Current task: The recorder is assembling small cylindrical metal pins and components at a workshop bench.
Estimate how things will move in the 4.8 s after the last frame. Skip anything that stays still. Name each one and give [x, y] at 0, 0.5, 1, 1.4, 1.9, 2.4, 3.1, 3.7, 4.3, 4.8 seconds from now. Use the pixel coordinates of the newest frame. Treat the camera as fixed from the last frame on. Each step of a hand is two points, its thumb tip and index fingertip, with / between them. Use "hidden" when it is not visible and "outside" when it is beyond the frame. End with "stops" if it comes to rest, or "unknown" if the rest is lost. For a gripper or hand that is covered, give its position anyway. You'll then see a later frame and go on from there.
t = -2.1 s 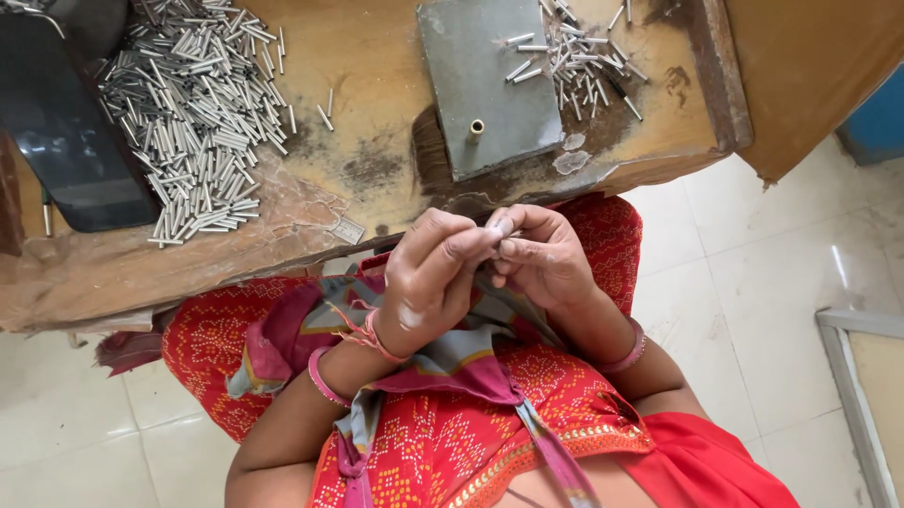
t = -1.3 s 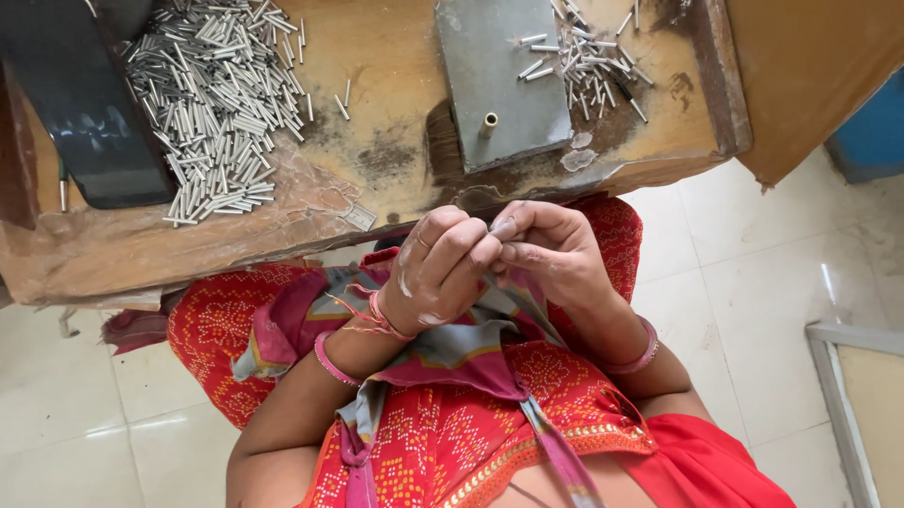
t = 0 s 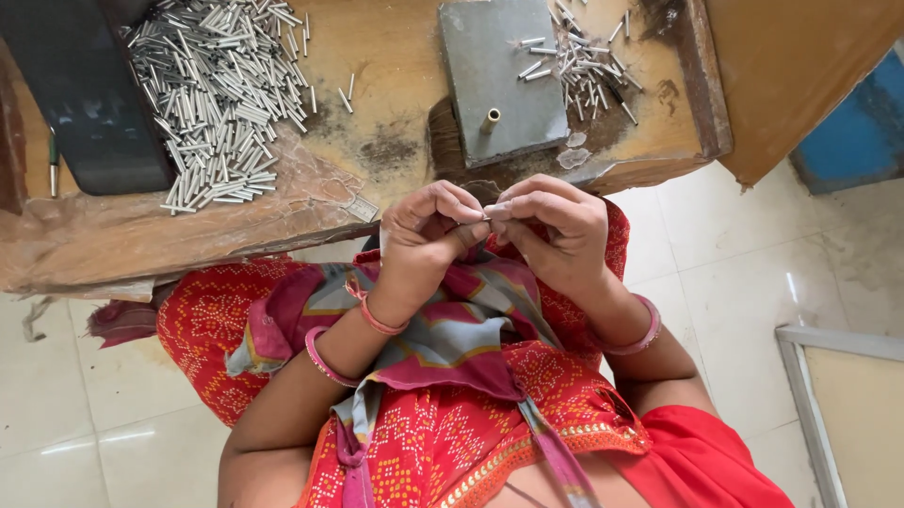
brass tube: [490, 120] [490, 120] [490, 120] [490, 120] [490, 120] [490, 94] [492, 66] [493, 40] stops
small silver metal ferrule: [484, 216] [481, 211] [483, 215] [468, 203] [448, 189] hidden hidden [531, 22] stops
tuft of brown bristles: hidden hidden hidden hidden [466, 186] [439, 169] [442, 166] [448, 177] [474, 209] [489, 228]
left hand: [484, 229]/[474, 225] [477, 218]/[472, 219] [487, 222]/[468, 221] [469, 213]/[453, 211] [446, 202]/[434, 200] [424, 173]/[412, 175] [426, 169]/[410, 174] [437, 179]/[428, 188] [468, 202]/[456, 218] [481, 225]/[467, 232]
right hand: [500, 218]/[498, 211] [501, 214]/[492, 205] [501, 221]/[498, 205] [482, 215]/[477, 205] [493, 201]/[495, 193] [464, 181]/[458, 161] [512, 85]/[494, 55] [470, 182]/[455, 128] [481, 212]/[487, 206] [495, 234]/[498, 234]

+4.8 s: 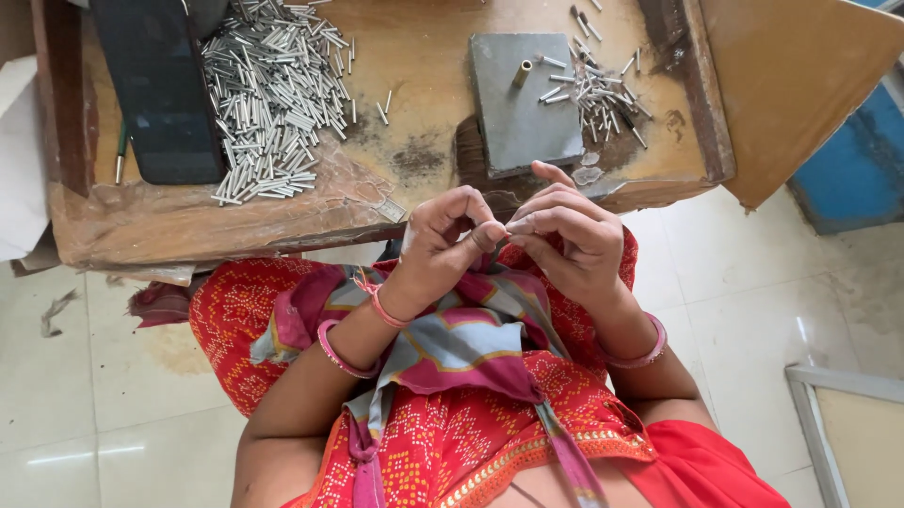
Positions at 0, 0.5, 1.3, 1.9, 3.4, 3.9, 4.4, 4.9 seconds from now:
left hand: [499, 230]/[486, 236] [493, 214]/[484, 230] [478, 88]/[456, 68] [448, 111]/[445, 105] [493, 182]/[488, 188] [384, 117]/[387, 107] [503, 204]/[513, 195] [503, 227]/[520, 211]
right hand: [513, 237]/[517, 235] [509, 227]/[509, 219] [496, 159]/[495, 143] [463, 126]/[466, 115] [509, 196]/[510, 186] [512, 195]/[518, 190] [528, 201]/[522, 198] [531, 210]/[524, 212]

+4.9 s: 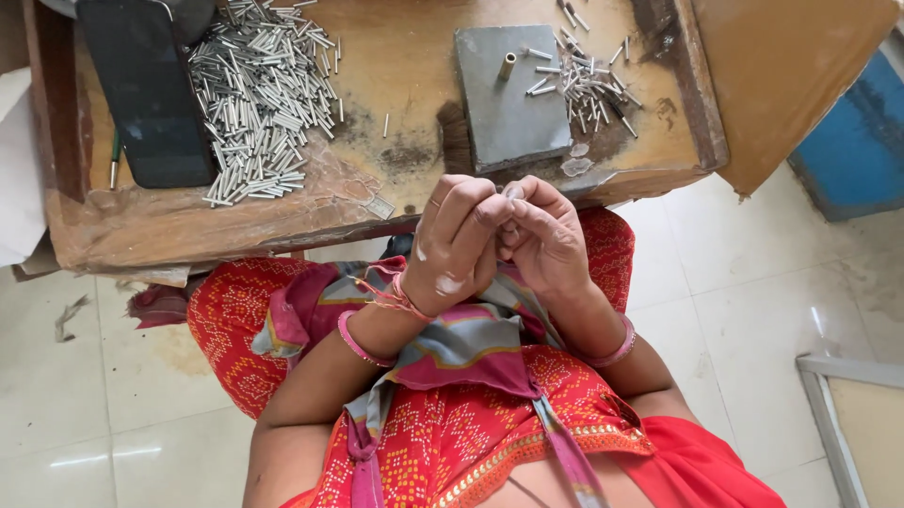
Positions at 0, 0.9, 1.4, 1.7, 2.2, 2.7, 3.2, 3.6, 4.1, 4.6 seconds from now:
left hand: [493, 218]/[507, 200] [506, 226]/[495, 220] [506, 230]/[493, 224] [507, 233]/[496, 228] [503, 231]/[494, 224] [506, 228]/[493, 222] [506, 228]/[492, 224] [504, 232]/[492, 228] [505, 232]/[494, 227] [510, 233]/[499, 226]
right hand: [523, 201]/[515, 203] [535, 226]/[536, 214] [531, 224]/[531, 215] stops

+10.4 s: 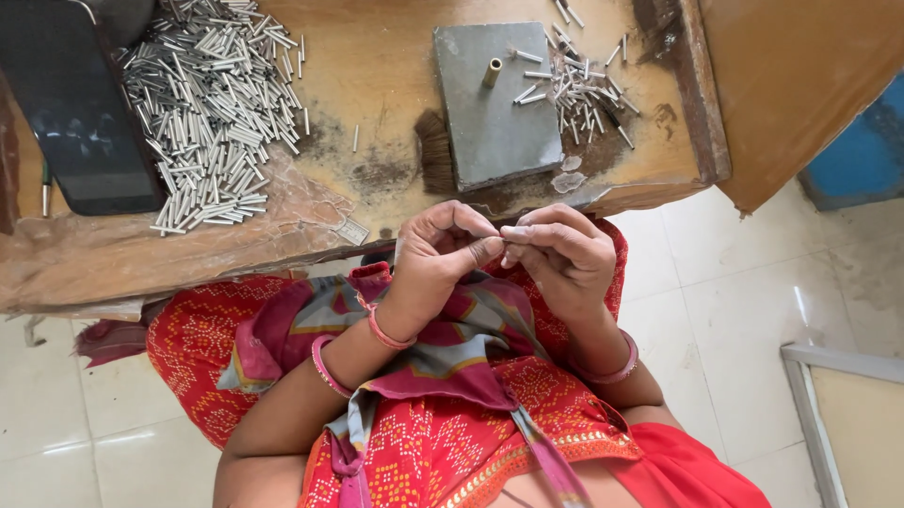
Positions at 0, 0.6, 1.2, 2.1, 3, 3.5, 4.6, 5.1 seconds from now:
small silver metal ferrule: [500, 237] [505, 245] [503, 241] [510, 250] [510, 259] [508, 264] [506, 264] [507, 252]
left hand: [495, 242]/[488, 238] [491, 239]/[489, 253] [499, 243]/[491, 254] [510, 256]/[494, 265] [516, 264]/[492, 269] [515, 270]/[493, 269] [518, 275]/[491, 268] [508, 260]/[498, 255]
right hand: [513, 245]/[512, 231] [510, 244]/[515, 237] [506, 246]/[511, 233] [509, 253]/[509, 241] [513, 265]/[511, 252] [512, 270]/[512, 257] [509, 271]/[511, 257] [514, 252]/[517, 243]

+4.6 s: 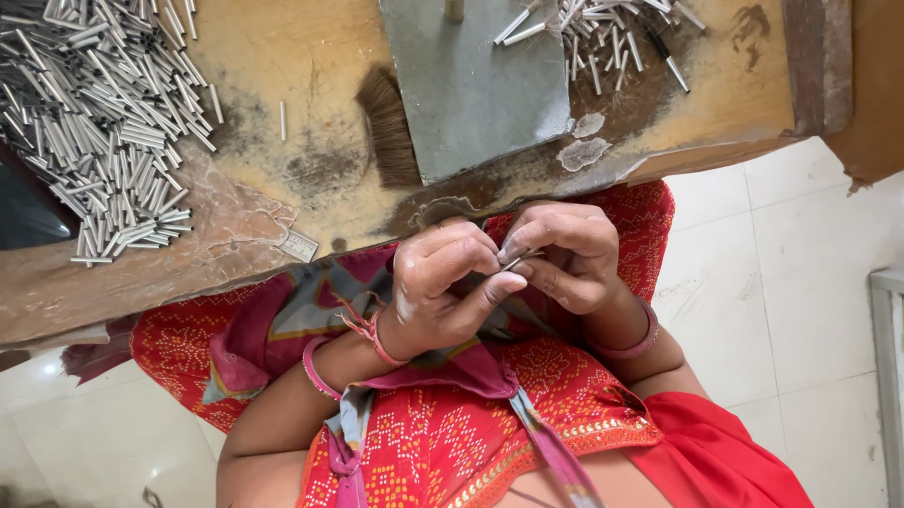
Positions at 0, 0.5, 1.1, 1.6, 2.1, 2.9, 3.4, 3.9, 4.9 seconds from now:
small silver metal ferrule: [510, 264] [511, 252] [512, 262] [503, 256] [521, 145] hidden hidden hidden hidden
left hand: [523, 284]/[489, 275] [511, 264]/[497, 262] [503, 268]/[483, 269] [500, 259]/[481, 262] [478, 217]/[448, 160] [534, 57]/outside outside outside outside
right hand: [514, 266]/[518, 250] [521, 247]/[525, 239] [527, 258]/[535, 254] [512, 253]/[520, 250] [555, 127]/[554, 132] outside outside outside outside

